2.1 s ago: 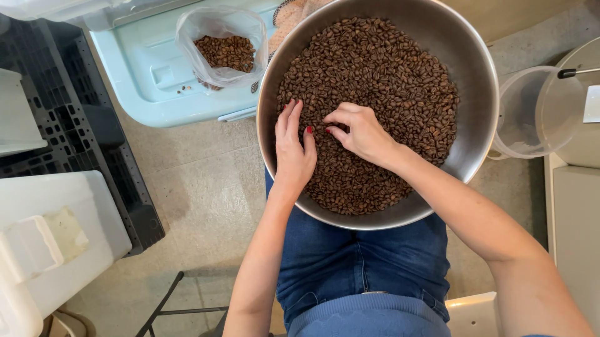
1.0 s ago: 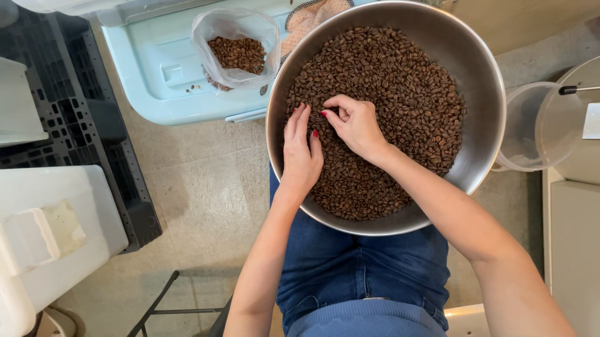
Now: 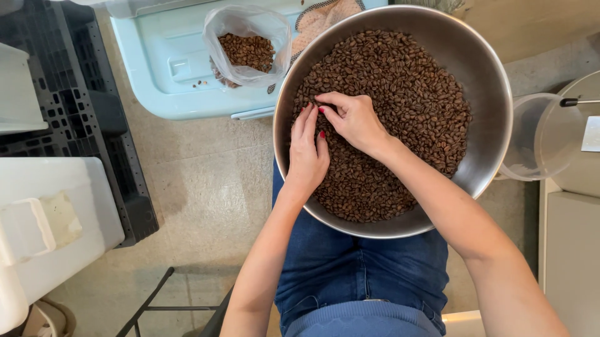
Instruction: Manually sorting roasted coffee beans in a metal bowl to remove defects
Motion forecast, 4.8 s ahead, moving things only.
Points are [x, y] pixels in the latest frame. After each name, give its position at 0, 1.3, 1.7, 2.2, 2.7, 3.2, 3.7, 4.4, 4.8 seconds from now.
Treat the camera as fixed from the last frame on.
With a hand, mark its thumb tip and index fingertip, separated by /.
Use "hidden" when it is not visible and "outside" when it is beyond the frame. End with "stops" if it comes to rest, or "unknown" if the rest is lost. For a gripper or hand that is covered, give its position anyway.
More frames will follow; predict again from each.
left hand: [318, 133]/[316, 106] [315, 130]/[314, 104] [312, 131]/[313, 105] [310, 130]/[313, 102] stops
right hand: [327, 107]/[316, 100] [334, 113]/[323, 109] [328, 116]/[317, 109] [354, 112]/[341, 115] [329, 132]/[318, 127] [335, 127]/[330, 129] [346, 147]/[335, 144] [362, 125]/[351, 131] [342, 118]/[333, 112]

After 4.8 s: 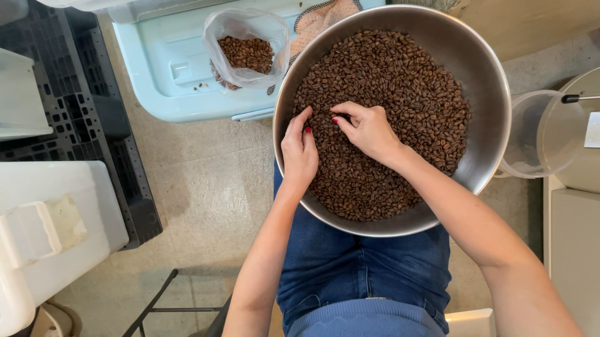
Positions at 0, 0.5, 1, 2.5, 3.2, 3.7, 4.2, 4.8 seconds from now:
right hand: [341, 117]/[332, 112] [360, 104]/[347, 110] [329, 100]/[321, 96] [370, 145]/[366, 125] [357, 121]/[349, 114] [337, 117]/[328, 112] [359, 110]/[349, 120] [351, 110]/[342, 117]

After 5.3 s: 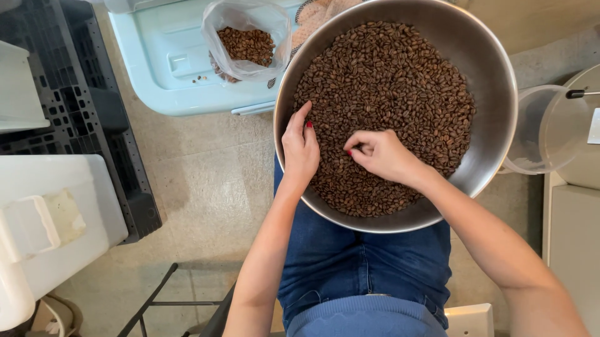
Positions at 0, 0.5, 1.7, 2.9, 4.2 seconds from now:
right hand: [357, 153]/[347, 150] [350, 159]/[341, 155] [348, 160]/[338, 157] [349, 133]/[339, 134] [354, 144]/[350, 151]

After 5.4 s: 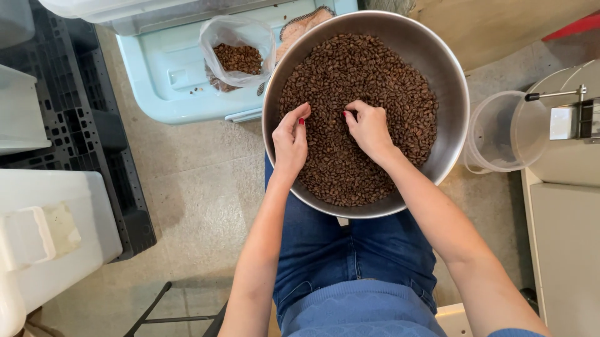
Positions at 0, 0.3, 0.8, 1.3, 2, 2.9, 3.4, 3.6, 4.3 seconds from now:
left hand: [298, 120]/[306, 105] [298, 119]/[307, 105] [299, 119]/[307, 104] [298, 119]/[306, 103] [295, 121]/[303, 105] [370, 278]/[374, 264] [366, 297]/[366, 290] [367, 291]/[363, 289] [320, 170]/[335, 162]
right hand: [349, 113]/[346, 109] [349, 110]/[345, 110] [349, 121]/[338, 121] [339, 126]/[336, 118] [354, 127]/[351, 127] [356, 140]/[351, 148] [333, 154]/[327, 146] [331, 152]/[324, 149] [341, 141]/[334, 150]

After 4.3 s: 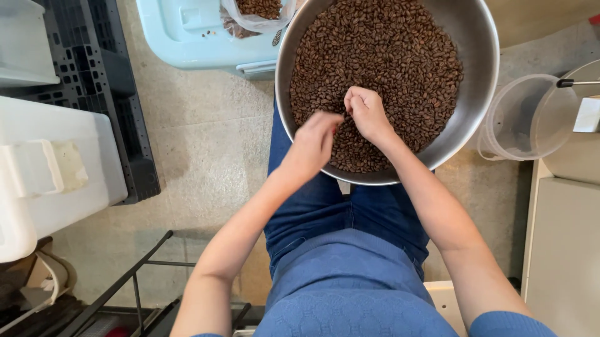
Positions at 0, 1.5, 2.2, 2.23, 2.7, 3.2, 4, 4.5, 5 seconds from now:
left hand: [330, 128]/[347, 121] [321, 107]/[328, 91] [335, 73]/[308, 61] [336, 69]/[310, 61] [360, 29]/[344, 51] [338, 54]/[349, 70] [336, 54]/[349, 69] [329, 57]/[342, 71] [333, 52]/[343, 69]
right hand: [355, 102]/[347, 110] outside [421, 65]/[439, 53] [424, 64]/[440, 55] [407, 52]/[390, 67] [397, 44]/[395, 53] [376, 70]/[377, 61] [400, 68]/[389, 60] [377, 90]/[371, 88]

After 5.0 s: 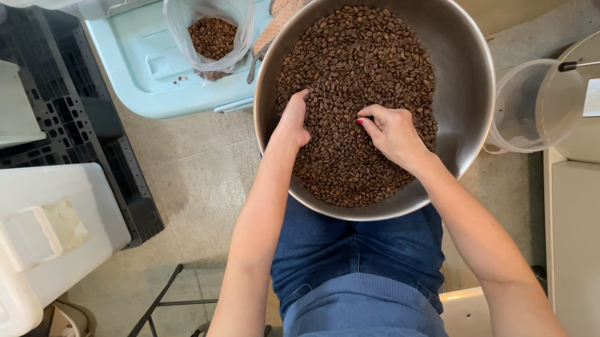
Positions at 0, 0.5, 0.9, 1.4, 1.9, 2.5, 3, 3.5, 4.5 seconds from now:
right hand: [365, 119]/[358, 118] [380, 117]/[371, 112] [369, 115]/[362, 113] [387, 93]/[371, 96] [359, 79]/[353, 76] [369, 87]/[352, 85] [349, 89]/[340, 83] [363, 79]/[351, 90] [348, 67]/[340, 71]

